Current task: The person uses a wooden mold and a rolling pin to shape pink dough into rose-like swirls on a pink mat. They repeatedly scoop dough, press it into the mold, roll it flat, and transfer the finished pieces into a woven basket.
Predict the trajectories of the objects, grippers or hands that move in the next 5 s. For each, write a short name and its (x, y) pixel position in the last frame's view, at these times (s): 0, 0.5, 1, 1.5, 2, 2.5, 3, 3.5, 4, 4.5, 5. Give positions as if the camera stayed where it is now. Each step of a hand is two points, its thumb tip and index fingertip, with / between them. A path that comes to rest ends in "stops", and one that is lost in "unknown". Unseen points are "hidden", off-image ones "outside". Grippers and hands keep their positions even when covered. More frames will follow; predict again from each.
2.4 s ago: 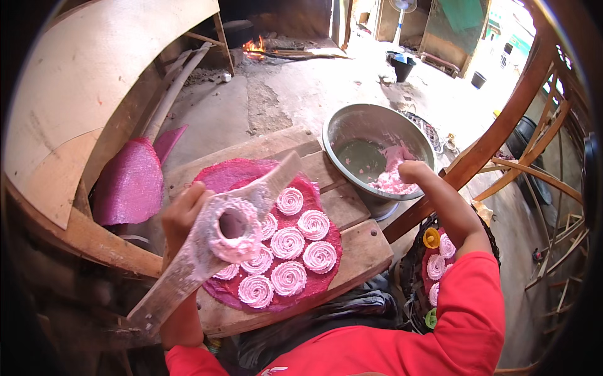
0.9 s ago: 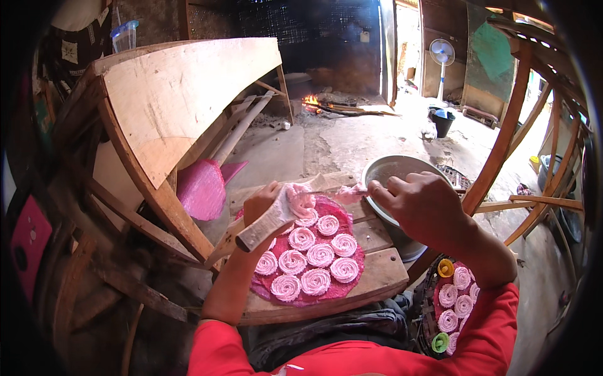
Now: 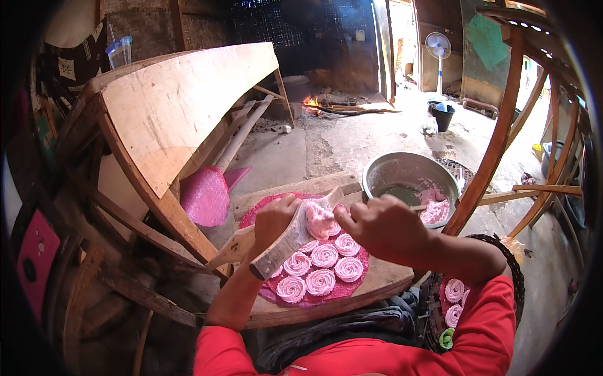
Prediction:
wooden dough mold with brass nozzle: (306, 224) (284, 200) (280, 191) (231, 146) (292, 267) (331, 299) (375, 241) (354, 209) (382, 207) (376, 206) (342, 195)
T-shaped wooden plunger: (236, 246) (232, 252) (227, 240) (265, 238) (378, 231) (343, 272) (392, 212) (368, 189) (391, 186) (385, 180) (357, 164)
flat wooden spatula: (341, 214) (317, 202) (320, 209) (433, 220) stops
left hand: (315, 222)/(298, 210) (298, 191)/(290, 194) (291, 184)/(281, 179) (236, 173)/(234, 180) (302, 266)/(297, 254) (350, 322)/(362, 299) (299, 150)/(336, 140) (302, 153)/(321, 146) (321, 153)/(339, 144) (299, 157)/(311, 145) (243, 145)/(265, 130)
right hand: (357, 223)/(345, 210) (337, 231)/(327, 206) (348, 241)/(337, 231) (384, 206)/(382, 205) (390, 235)/(363, 243) (352, 304)/(351, 258) (414, 221)/(354, 253) (371, 194)/(356, 223) (401, 194)/(391, 215) (360, 220)/(353, 230) (344, 224)/(344, 220)

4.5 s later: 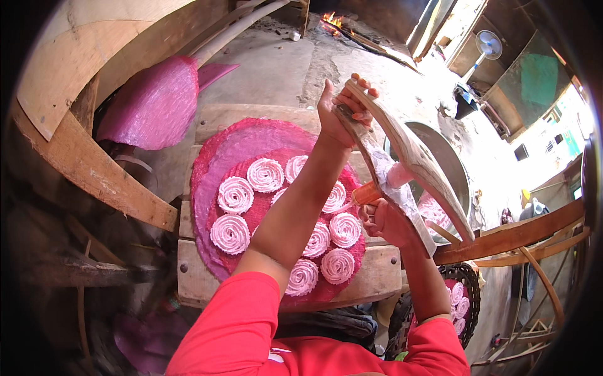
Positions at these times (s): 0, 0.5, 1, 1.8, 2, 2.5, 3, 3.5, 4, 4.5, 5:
wooden dough mold with brass nozzle: (388, 180) (361, 154) (336, 163) (203, 320) (266, 244) (358, 126) (352, 125) stops
T-shaped wooden plunger: (416, 160) (403, 129) (385, 145) (237, 345) (230, 338) (336, 128) (335, 139) stops
left hand: (323, 79)/(352, 72) (247, 30)/(305, 16) (206, 22)/(267, 9) (52, 265)/(95, 336) (62, 275)/(90, 323) (148, 246)/(175, 228) (188, 236)/(188, 228) (231, 230)/(233, 219) (340, 257)/(344, 251) (340, 268)/(347, 263) (338, 333)/(338, 331)
right hand: (377, 203)/(359, 208) (346, 190)/(346, 183) (357, 156)/(339, 150) (328, 191)/(323, 184) (311, 356)/(260, 301) (357, 179)/(384, 145) (370, 195)/(373, 190) (387, 319)/(387, 315) outside (449, 370)/(449, 368) (378, 331)/(376, 328)

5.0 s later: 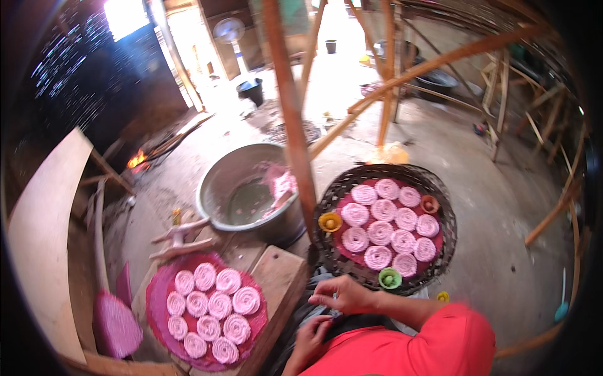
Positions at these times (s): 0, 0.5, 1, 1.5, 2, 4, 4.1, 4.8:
bunch of magenta mesh mats: (118, 325) (118, 325) (118, 325) (118, 325) (118, 325) (103, 318) (103, 318) (96, 301)
left hand: (326, 323)/(328, 320) (309, 320)/(312, 313) (272, 319)/(276, 312) (265, 352)/(270, 344) outside (114, 319)/(113, 324) (114, 317)/(111, 319) (108, 305)/(104, 306)
right hand: (314, 302)/(317, 299) (272, 312)/(267, 310) (290, 315)/(280, 315) (280, 264)/(281, 260) (332, 327)/(321, 323) (311, 298)/(309, 297) (311, 297)/(308, 297) (306, 295)/(309, 294)

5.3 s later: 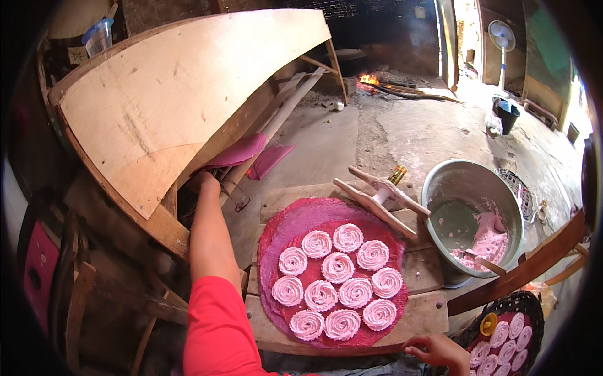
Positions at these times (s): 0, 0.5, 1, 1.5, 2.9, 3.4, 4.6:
round dark woven tray: (196, 188) (203, 186) (223, 198) (211, 197) (489, 368) stops
left hand: (209, 185)/(201, 182) (227, 157)/(226, 154) (263, 193)/(257, 182) (257, 177)/(263, 164) outside outside (268, 286)/(265, 274)

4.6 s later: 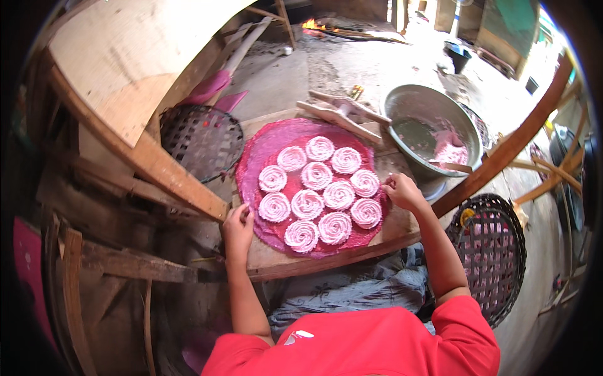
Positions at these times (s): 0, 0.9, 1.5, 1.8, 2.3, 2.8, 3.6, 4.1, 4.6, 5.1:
wooden dough mold with brass nozzle: (350, 104) (350, 104) (350, 104) (350, 104) (350, 104) (348, 105) (323, 226) (309, 202) (305, 197) (294, 206)
T-shaped wooden plunger: (339, 120) (339, 120) (339, 120) (339, 120) (339, 120) (331, 117) (357, 185) (316, 174) (315, 166) (308, 182)
red mesh mat with pink dough swirls: (319, 191) (346, 199) (493, 268) (483, 267) (481, 261) stops
left hand: (252, 214)/(246, 203) (277, 172)/(276, 176) (470, 237)/(468, 232) (457, 245)/(457, 240) (419, 247)/(424, 230) (326, 228)/(307, 203) (231, 136)/(288, 109) (225, 155)/(244, 143) (211, 145)/(226, 135) (208, 147)/(225, 143)
right hand: (383, 187)/(386, 188) (409, 189)/(406, 187) (527, 282)/(525, 282) (510, 293)/(510, 294) (505, 238)/(510, 231) (352, 140)/(363, 104) (409, 196)/(363, 237) (348, 179)/(349, 200) (343, 175)/(361, 208) (343, 190)/(359, 220)

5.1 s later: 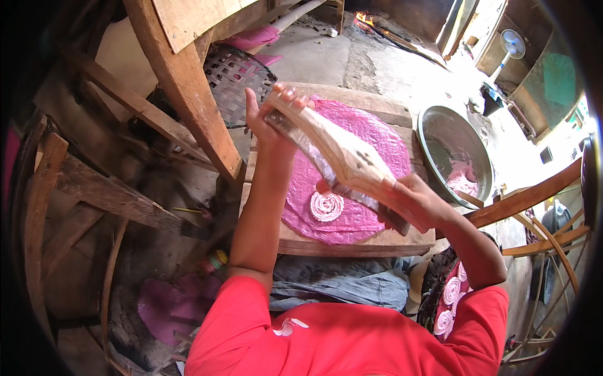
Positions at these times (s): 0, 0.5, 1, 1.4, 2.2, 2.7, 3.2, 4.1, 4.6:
wooden dough mold with brass nozzle: (334, 181) (327, 194) (339, 215) (357, 180) (391, 181) (380, 182) (366, 196) (405, 183) (416, 182)
T-shaped wooden plunger: (354, 162) (336, 164) (325, 175) (381, 164) (406, 162) (397, 164) (367, 172) (417, 171) (429, 165)
left hand: (250, 90)/(274, 92) (237, 109)/(245, 111) (217, 105)/(221, 108) (272, 86)/(303, 92) (305, 94)/(329, 97) (300, 93)/(321, 100) (284, 110)/(293, 117) (339, 108)/(363, 113) (341, 99)/(365, 103)
right hand: (387, 181)/(386, 217) (367, 184)/(330, 191) (342, 209)/(334, 197) (419, 173)/(397, 209) (435, 174)/(428, 208) (428, 173)/(424, 214) (391, 193)/(360, 196) (437, 175)/(426, 210) (451, 171)/(444, 207)

